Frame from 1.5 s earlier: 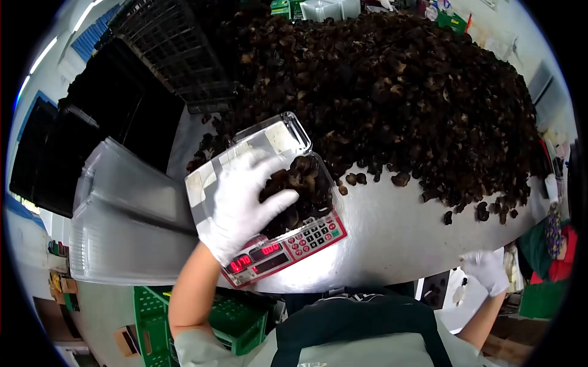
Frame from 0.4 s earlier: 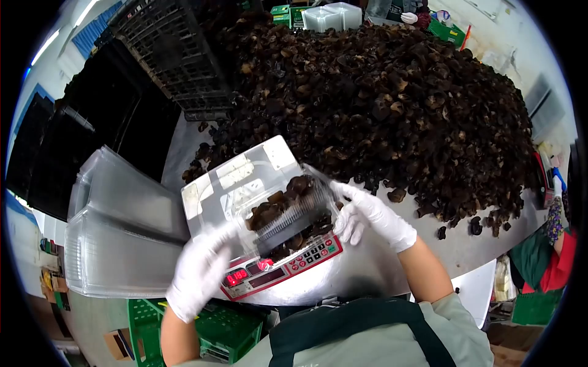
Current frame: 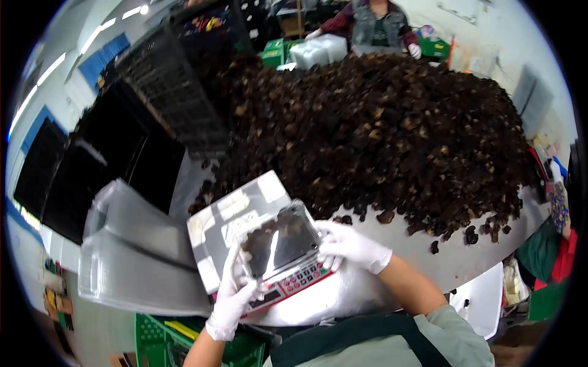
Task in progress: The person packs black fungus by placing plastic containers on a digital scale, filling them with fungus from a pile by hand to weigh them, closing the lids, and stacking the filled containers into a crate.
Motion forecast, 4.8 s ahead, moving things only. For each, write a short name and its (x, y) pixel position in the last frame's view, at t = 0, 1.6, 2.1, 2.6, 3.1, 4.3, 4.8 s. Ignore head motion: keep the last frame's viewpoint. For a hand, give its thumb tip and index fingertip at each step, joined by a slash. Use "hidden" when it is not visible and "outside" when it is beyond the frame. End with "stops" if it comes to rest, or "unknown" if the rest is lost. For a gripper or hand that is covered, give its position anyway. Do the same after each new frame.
left hand: (255, 282)/(235, 251) (105, 320)/(82, 313) unknown
right hand: (322, 249)/(310, 226) (365, 262)/(356, 257) unknown

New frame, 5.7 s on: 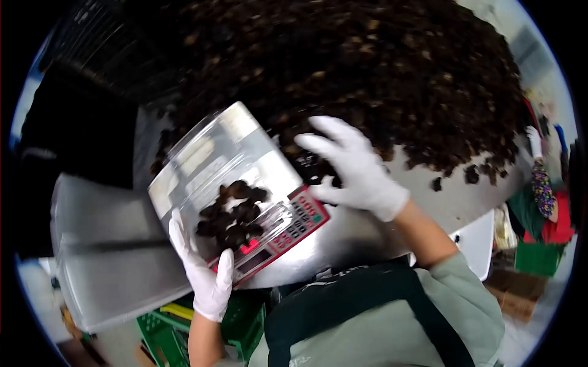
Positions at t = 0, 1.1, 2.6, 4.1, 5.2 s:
clear plastic clamshell container: (225, 191) (222, 192) (222, 192) (236, 183) (221, 185)
handful of black fungus: hidden (366, 116) (220, 192) hidden hidden
left hand: (227, 251)/(170, 218) (229, 218)/(231, 202) (218, 209)/(219, 197) (242, 185)/(247, 170) (165, 241)/(149, 221)
right hand: (315, 192)/(299, 148) (353, 123)/(350, 106) (223, 205)/(200, 187) (372, 206)/(368, 171) (221, 232)/(206, 227)

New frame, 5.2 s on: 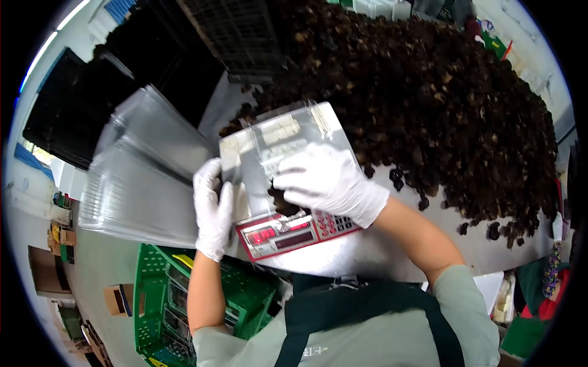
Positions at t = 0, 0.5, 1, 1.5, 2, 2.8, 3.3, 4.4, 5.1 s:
clear plastic clamshell container: (292, 158) (292, 158) (292, 158) (292, 158) (292, 158) (292, 158) (299, 160) (309, 179) (327, 222)
left hand: (228, 187)/(222, 163) (229, 187)/(219, 162) (230, 184)/(220, 160) (306, 180)/(312, 156) (387, 262)/(400, 243) (249, 150)/(232, 130) (257, 134)/(237, 118) (268, 218)/(250, 184) (257, 240)/(259, 210)
right hand: (295, 192)/(286, 182) (352, 184)/(343, 152) (389, 206)/(392, 209) (387, 207)/(393, 213) (403, 227)/(372, 218) (358, 260)/(352, 262) (354, 179)/(354, 165) (354, 192)/(346, 177) (380, 223)/(366, 205)

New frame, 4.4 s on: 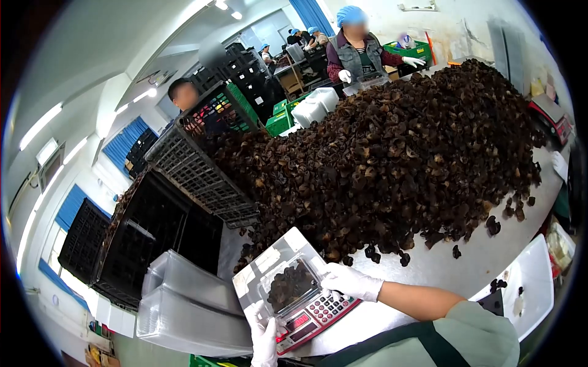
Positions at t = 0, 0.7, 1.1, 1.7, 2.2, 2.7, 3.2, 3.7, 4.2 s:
clear plastic clamshell container: (292, 286) (307, 311) (254, 366) outside hidden hidden hidden hidden hidden
clear plastic clamshell container: hidden hidden hidden hidden hidden (124, 262) (285, 282) (281, 281) (280, 280)
handful of black fungus: hidden hidden hidden hidden hidden hidden hidden (376, 242) (348, 249)
left hand: (274, 320)/(256, 301) (260, 332)/(264, 316) outside/(237, 358) outside (159, 338)/(153, 331) (112, 313)/(111, 307) (293, 321)/(290, 304) (269, 319)/(259, 302) (284, 323)/(273, 305)
right hand: (323, 284)/(318, 275) (344, 297)/(333, 289) (318, 314)/(311, 306) (344, 294)/(339, 293) (375, 306)/(371, 302) (375, 308)/(372, 304) (397, 263)/(399, 233) (378, 248)/(377, 239) (341, 241)/(336, 238)

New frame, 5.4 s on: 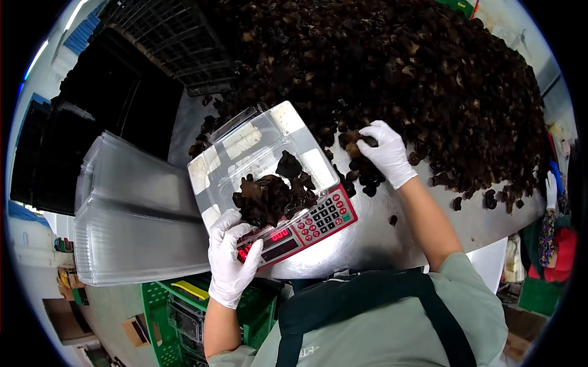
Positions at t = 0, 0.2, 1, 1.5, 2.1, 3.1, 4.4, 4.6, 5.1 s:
handful of black fungus: (356, 143) (348, 134) hidden hidden hidden hidden hidden hidden hidden
small clump of black fungus: hidden hidden hidden (264, 127) (265, 124) (374, 176) (377, 189) (380, 182) (339, 179)
left hand: (258, 242)/(247, 228) (250, 239)/(239, 225) (250, 242)/(224, 203) (227, 233)/(192, 191) (250, 213)/(234, 167) (231, 202)/(220, 182) (245, 222)/(255, 204) (234, 216)/(236, 195) (293, 199)/(307, 150)
right hand: (358, 142)/(359, 133) (345, 135)/(342, 123) (267, 144)/(256, 139) (336, 152)/(326, 144) (272, 127)/(259, 118) (378, 174)/(364, 159) (369, 201)/(354, 183) (359, 197)/(359, 191) (336, 182)/(315, 152)

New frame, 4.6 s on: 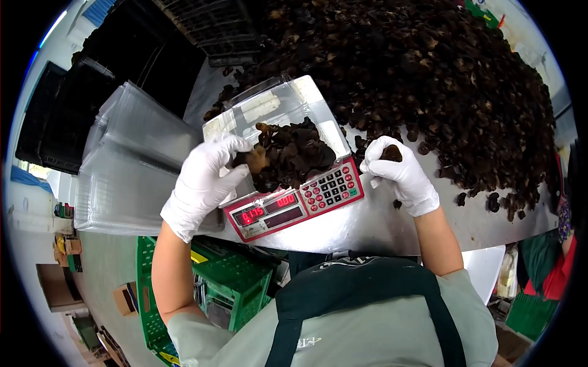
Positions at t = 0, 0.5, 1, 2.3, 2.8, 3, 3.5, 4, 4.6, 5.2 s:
clear plastic clamshell container: (280, 136) (280, 136) (280, 136) (263, 139) (279, 153) (279, 151) (286, 159) (293, 172) (198, 292) hidden
small clump of black fungus: (391, 154) (353, 141) (392, 161) (367, 197) (353, 177) (354, 179) (351, 193) (366, 201) (297, 236) (366, 205)
left hand: (245, 170)/(251, 148) (308, 152)/(327, 105) (313, 174)/(309, 123) (233, 120)/(211, 106) (246, 206)/(245, 178) (248, 198)/(241, 168) (260, 211)/(237, 179) (252, 224)/(244, 196) (167, 323)/(168, 293) (120, 273)/(95, 268)
right hand: (370, 166)/(370, 160) (351, 141)/(332, 115) (384, 165)/(381, 150) (353, 183)/(352, 191) (329, 156)/(333, 167) (329, 162)/(330, 171) (335, 172)/(334, 178) (343, 181)/(344, 190) (270, 215)/(272, 222) (353, 184)/(351, 192)

